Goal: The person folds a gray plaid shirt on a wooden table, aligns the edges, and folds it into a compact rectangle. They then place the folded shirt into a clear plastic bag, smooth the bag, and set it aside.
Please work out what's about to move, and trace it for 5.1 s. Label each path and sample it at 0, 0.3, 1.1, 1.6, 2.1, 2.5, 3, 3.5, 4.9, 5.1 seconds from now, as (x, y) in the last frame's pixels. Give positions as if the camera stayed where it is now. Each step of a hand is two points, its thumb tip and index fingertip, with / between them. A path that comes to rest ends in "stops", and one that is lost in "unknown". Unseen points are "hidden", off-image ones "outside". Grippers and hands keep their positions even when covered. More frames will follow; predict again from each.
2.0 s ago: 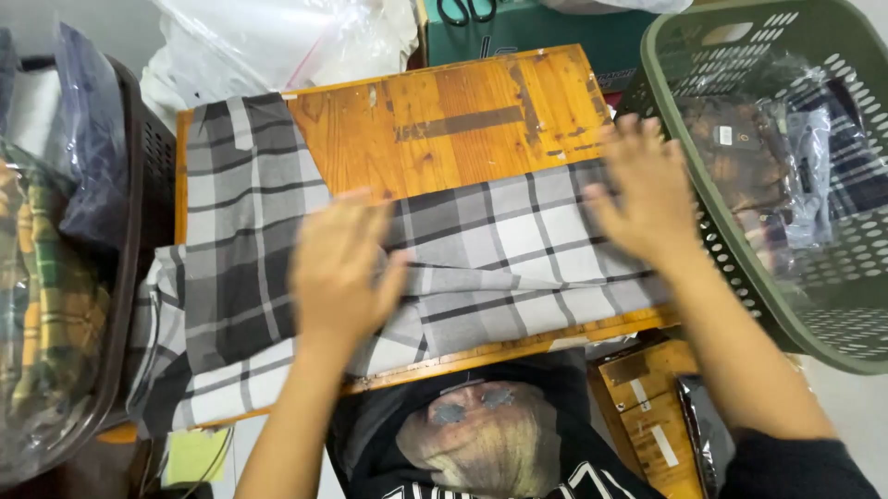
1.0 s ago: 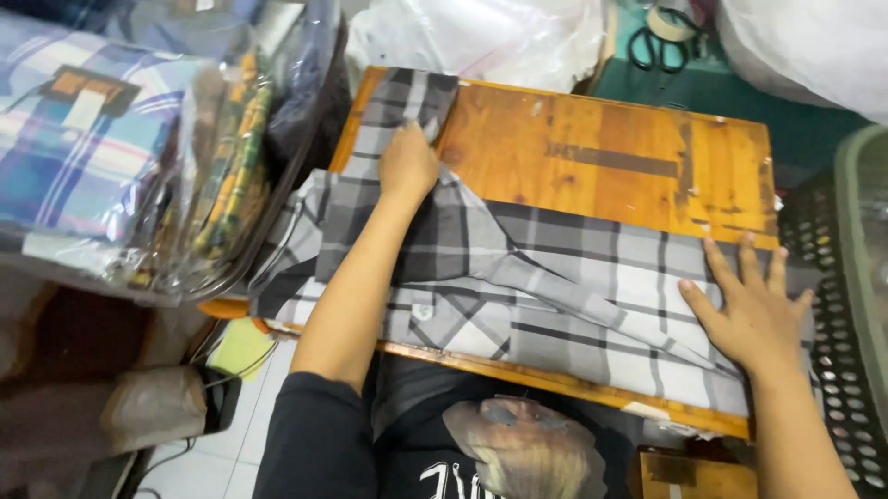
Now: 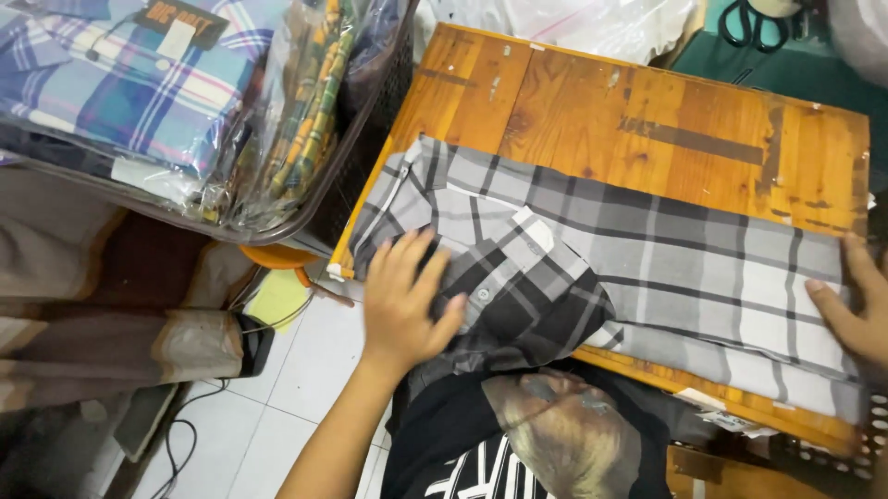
gray plaid shirt: (583, 270) (568, 270) (573, 264) (595, 267) (593, 267) (583, 263) (573, 264) (570, 266) (546, 257) (584, 221)
left hand: (455, 294)/(441, 254) (459, 296)/(443, 245) (413, 178)/(409, 145) (440, 169)/(439, 123) (553, 210)/(545, 170) (512, 177)/(458, 132) (474, 181)/(424, 133) (474, 178)/(424, 133) (433, 154)/(435, 134) (428, 161)/(432, 136)
right hand: (810, 282)/(856, 230) (754, 272)/(766, 229) (755, 271)/(771, 230) (748, 260)/(778, 213) (623, 230)/(624, 192) (859, 254)/(872, 225) outside/(865, 329) outside (535, 211)/(517, 180) (459, 229)/(442, 201)

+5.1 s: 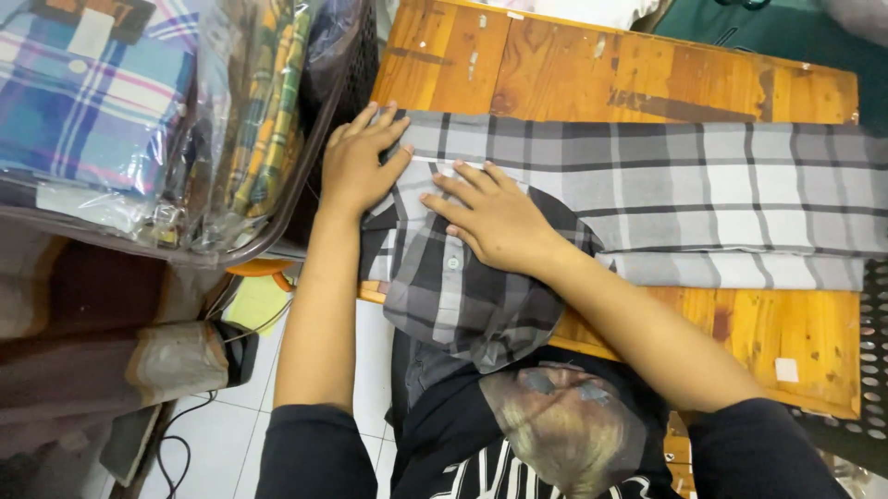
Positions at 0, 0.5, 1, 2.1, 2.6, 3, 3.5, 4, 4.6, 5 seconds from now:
gray plaid shirt: (583, 208) (577, 206) (592, 206) (618, 200) (606, 193) (607, 191) (592, 195) (593, 200) (604, 194) (582, 209)
left hand: (409, 152)/(410, 123) (413, 145)/(410, 118) (422, 152)/(411, 126) (564, 263)/(594, 209) (541, 226)/(560, 201) (595, 268)/(609, 261) (585, 222)/(580, 219) (580, 262)/(601, 254) (593, 237)/(566, 189) (509, 217)/(483, 156)
right hand: (451, 229)/(429, 199) (742, 233)/(769, 190) outside (635, 292)/(630, 228) (658, 218)/(642, 205) (662, 270)/(657, 239) (837, 218)/(829, 202) (880, 236)/(854, 204) outside (822, 219)/(840, 175)

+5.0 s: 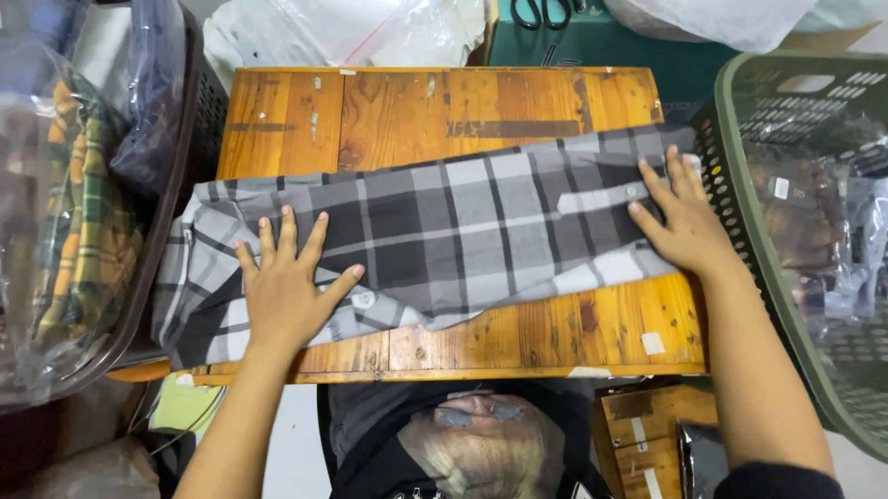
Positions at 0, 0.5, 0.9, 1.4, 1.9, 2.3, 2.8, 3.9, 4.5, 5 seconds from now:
gray plaid shirt: (430, 243) (439, 319) (446, 312) (454, 319) (448, 318) (456, 288) (444, 282) (433, 272) (443, 285) (435, 278)
left hand: (358, 268)/(323, 215) (345, 340)/(323, 276) (352, 330)/(330, 267) (352, 332)/(326, 270) (353, 328)/(325, 263) (377, 309)/(362, 243) (429, 359)/(451, 345) (455, 363)/(457, 307) (408, 355)/(415, 300) (406, 356)/(413, 302)
right hand: (633, 203)/(642, 160) (666, 320)/(673, 275) (719, 312)/(720, 312) (753, 307)/(774, 298) (614, 290)/(621, 261) (674, 269)/(672, 236) (528, 368)/(532, 333) (726, 316)/(724, 297) (698, 319)/(724, 347) (714, 323)/(722, 313)

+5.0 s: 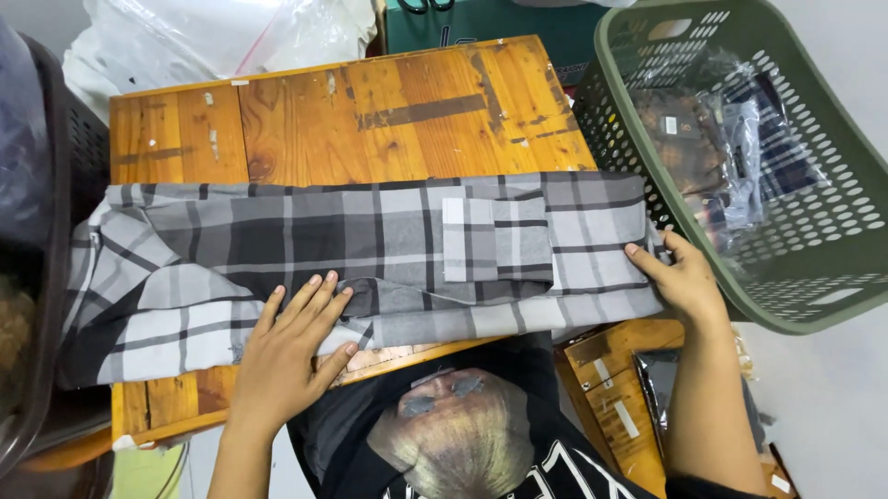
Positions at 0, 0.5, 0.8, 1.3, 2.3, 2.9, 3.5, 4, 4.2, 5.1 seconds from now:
gray plaid shirt: (368, 263) (366, 260) (365, 264) (369, 262) (312, 269) (315, 268) (318, 268) (313, 270) (316, 270) (412, 233)
left hand: (353, 345)/(349, 290) (352, 345)/(347, 287) (351, 343)/(347, 287) (352, 344)/(348, 287) (420, 241)/(422, 240) (440, 252)/(436, 204) (454, 258)/(407, 211) (419, 255)/(408, 214) (432, 292)/(413, 242) (445, 314)/(441, 265)
right hand: (629, 248)/(636, 239) (672, 232)/(619, 237) (654, 237)/(621, 244) (676, 243)/(645, 249) (427, 304)/(417, 255) (463, 258)/(461, 212) (455, 203)/(449, 172) (501, 250)/(525, 205) (493, 251)/(512, 200) (513, 314)/(504, 282)

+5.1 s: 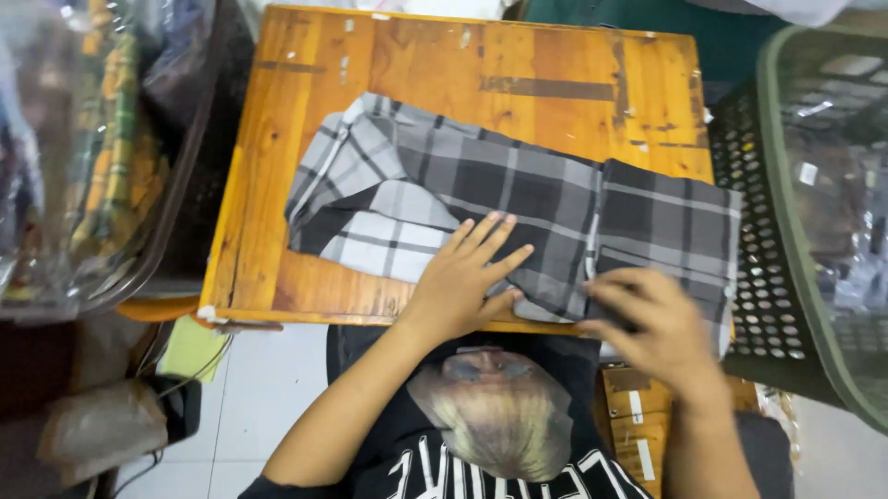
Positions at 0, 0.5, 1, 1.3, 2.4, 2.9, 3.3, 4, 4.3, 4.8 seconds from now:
gray plaid shirt: (513, 208) (511, 215) (513, 212) (514, 216) (525, 227) (541, 226) (493, 211) (451, 207) stops
left hand: (521, 296)/(531, 247) (533, 290)/(533, 273) (550, 290)/(547, 264) (526, 269)/(524, 280) (565, 331)/(590, 299) (651, 286)/(652, 244) (514, 221)/(521, 178) (370, 187)/(357, 158) (440, 157)/(441, 113) (422, 155)/(426, 114)
right hand: (591, 317)/(593, 282) (546, 297)/(550, 284) (548, 289)/(559, 278) (541, 292)/(554, 295) (737, 265)/(732, 256) (736, 244)/(765, 213) (612, 203)/(598, 168) (494, 246)/(495, 200) (505, 189)/(526, 143) (484, 224)/(503, 166)

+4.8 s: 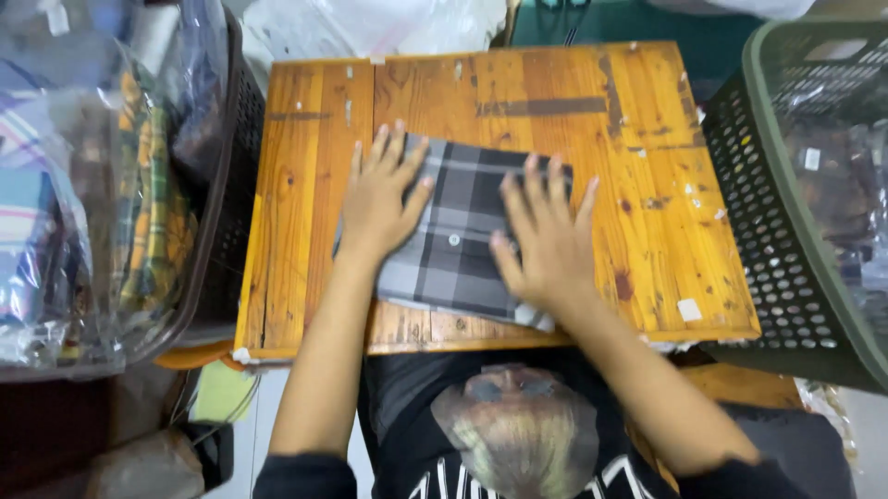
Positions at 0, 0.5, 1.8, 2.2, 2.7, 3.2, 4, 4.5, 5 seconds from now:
gray plaid shirt: (455, 233) (454, 232) (511, 259) (504, 259) (516, 260) (531, 287) (490, 252) (488, 236) (488, 240)
left hand: (428, 184)/(428, 146) (401, 206)/(392, 162) (400, 294)/(375, 261) (397, 296)/(377, 263) (388, 277)/(355, 231) (362, 232)/(378, 205) (397, 204)/(373, 200) (384, 172)/(381, 169) (385, 170)/(385, 170)
right hand: (492, 243)/(504, 187) (532, 210)/(534, 168) (417, 297)/(398, 240) (408, 384)/(402, 293) (500, 333)/(482, 288) (696, 141)/(663, 123) (549, 174)/(544, 192) (542, 153)/(561, 137) (543, 141)/(554, 122)

